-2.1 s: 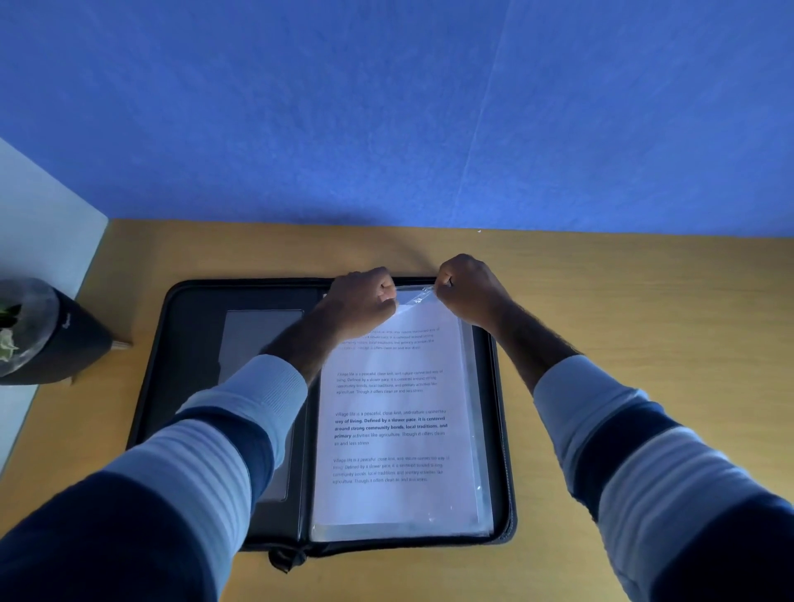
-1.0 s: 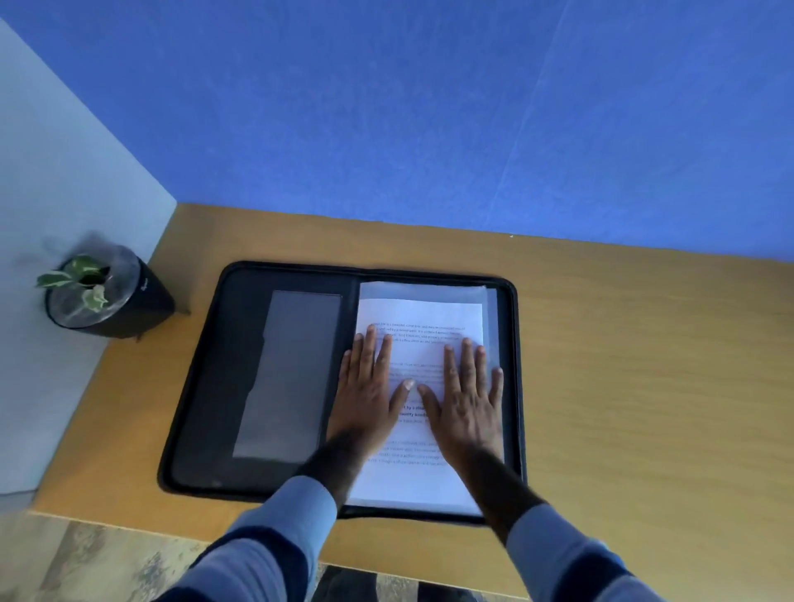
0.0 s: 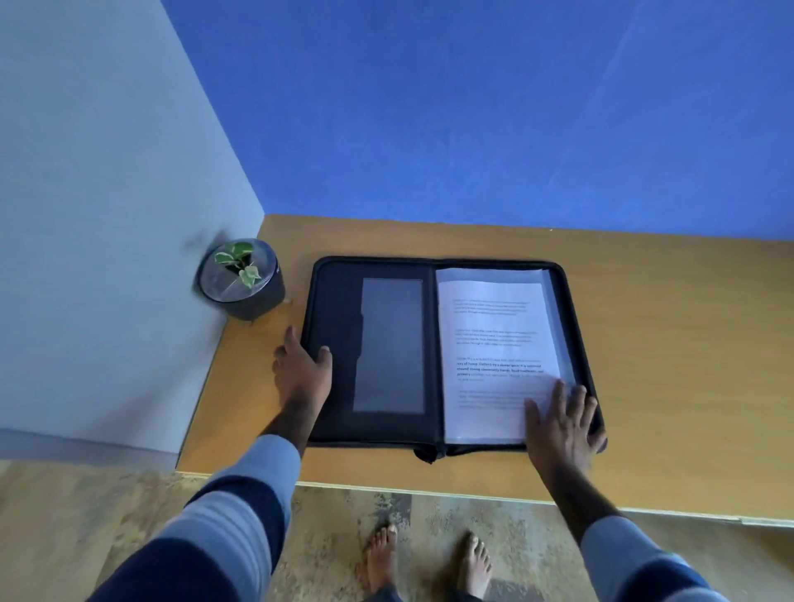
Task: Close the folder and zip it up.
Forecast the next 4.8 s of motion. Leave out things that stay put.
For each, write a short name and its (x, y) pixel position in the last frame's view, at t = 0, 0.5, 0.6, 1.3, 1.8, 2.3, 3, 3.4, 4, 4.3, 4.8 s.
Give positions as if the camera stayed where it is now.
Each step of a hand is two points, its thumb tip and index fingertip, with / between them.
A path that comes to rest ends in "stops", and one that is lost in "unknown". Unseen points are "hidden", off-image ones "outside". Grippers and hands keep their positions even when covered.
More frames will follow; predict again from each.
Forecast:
maroon and black zip folder: (439, 354) (438, 360) (442, 358) (498, 347) (534, 345) (525, 351) stops
left hand: (323, 352)/(290, 332) (298, 294)/(324, 296) (298, 289)/(337, 284) (462, 337)/(485, 326) (511, 399)/(480, 354) (511, 410)/(487, 362) (444, 441)/(450, 400) (424, 454)/(442, 412) (428, 452)/(436, 446) (431, 461)/(430, 463) (432, 471)/(429, 474)
right hand: (531, 402)/(564, 385) (395, 361)/(420, 325) (373, 346)/(398, 307) (490, 327)/(487, 278) (599, 367)/(592, 336) (581, 397)/(590, 364) (571, 405)/(593, 376) (520, 462)/(533, 429) (440, 475)/(448, 479) (439, 469)/(443, 472) (439, 476)/(447, 483)

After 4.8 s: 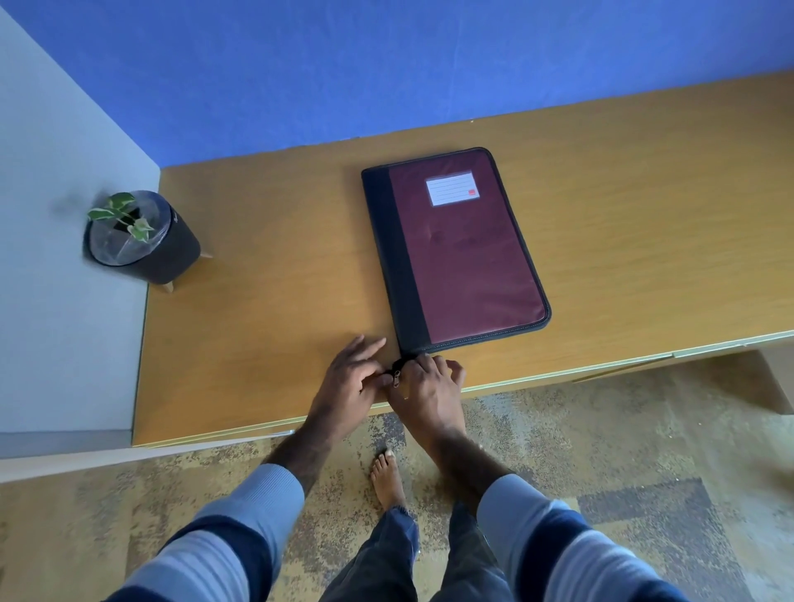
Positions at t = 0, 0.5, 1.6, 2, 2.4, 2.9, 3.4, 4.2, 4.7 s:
left hand: (388, 378)/(385, 382) (379, 371)/(373, 373) (370, 362)/(363, 370) (441, 344)/(420, 305) (548, 325)/(521, 275) (539, 320)/(526, 277) (550, 315)/(529, 271) (541, 311)/(532, 274) (556, 305)/(521, 266)
right hand: (394, 380)/(404, 385) (417, 370)/(419, 376) (528, 341)/(530, 346) (557, 329)/(554, 331) (558, 327)/(555, 327) (561, 320)/(558, 323) (562, 318)/(561, 319) (564, 285)/(558, 284) (565, 303)/(560, 302)

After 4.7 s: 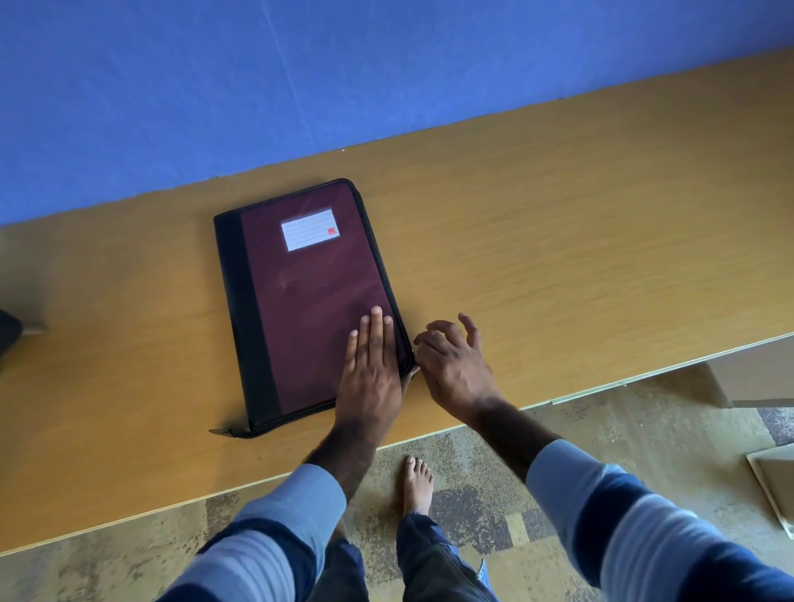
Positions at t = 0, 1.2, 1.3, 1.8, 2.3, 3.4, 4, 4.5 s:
left hand: (416, 364)/(380, 321) (410, 383)/(379, 336) (410, 383)/(379, 336) (405, 379)/(363, 329) (336, 212)/(308, 178) (329, 207)/(331, 190) (345, 182)/(336, 191) (358, 192)/(352, 187)
right hand: (430, 358)/(424, 358) (398, 263)/(400, 255) (397, 258)/(398, 249) (398, 241)/(397, 234) (393, 242)/(396, 238) (390, 201)/(386, 198) (380, 183)/(384, 182) (362, 201)/(367, 192)

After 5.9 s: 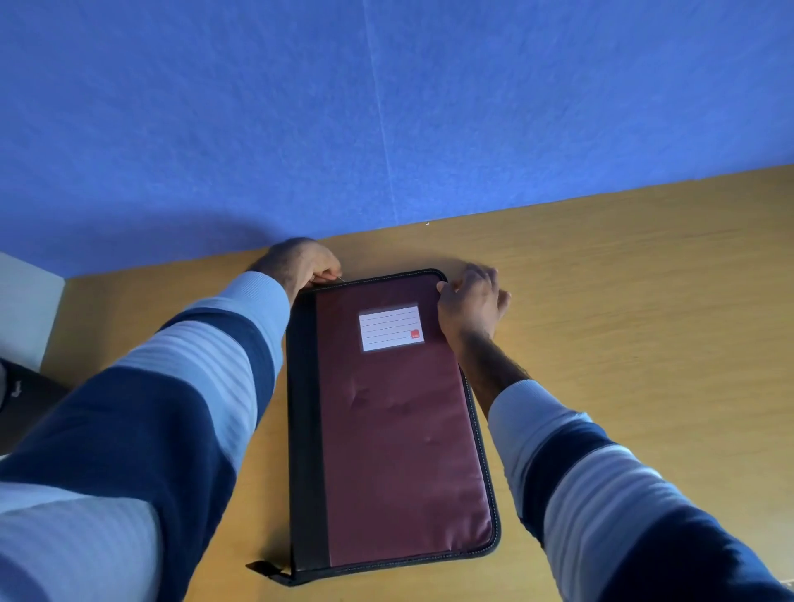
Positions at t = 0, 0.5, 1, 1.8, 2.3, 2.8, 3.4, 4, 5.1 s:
maroon and black zip folder: (387, 420) (387, 418) (384, 417) (376, 426) (376, 430) (393, 406) (400, 351) (397, 352) (389, 352)
left hand: (334, 274)/(335, 275) (289, 284)/(288, 289) (290, 329)/(284, 327) (298, 452)/(288, 438) (301, 454)/(285, 425) (316, 427)/(294, 400) (324, 381)/(307, 356) (325, 378)/(309, 353) (378, 411)/(348, 364)
right hand: (446, 284)/(455, 285) (445, 283)/(460, 276) (447, 319)/(461, 300) (449, 431)/(469, 408) (443, 439)/(467, 410) (477, 414)/(476, 381) (477, 357)/(484, 331) (470, 354)/(472, 333) (423, 388)/(452, 337)

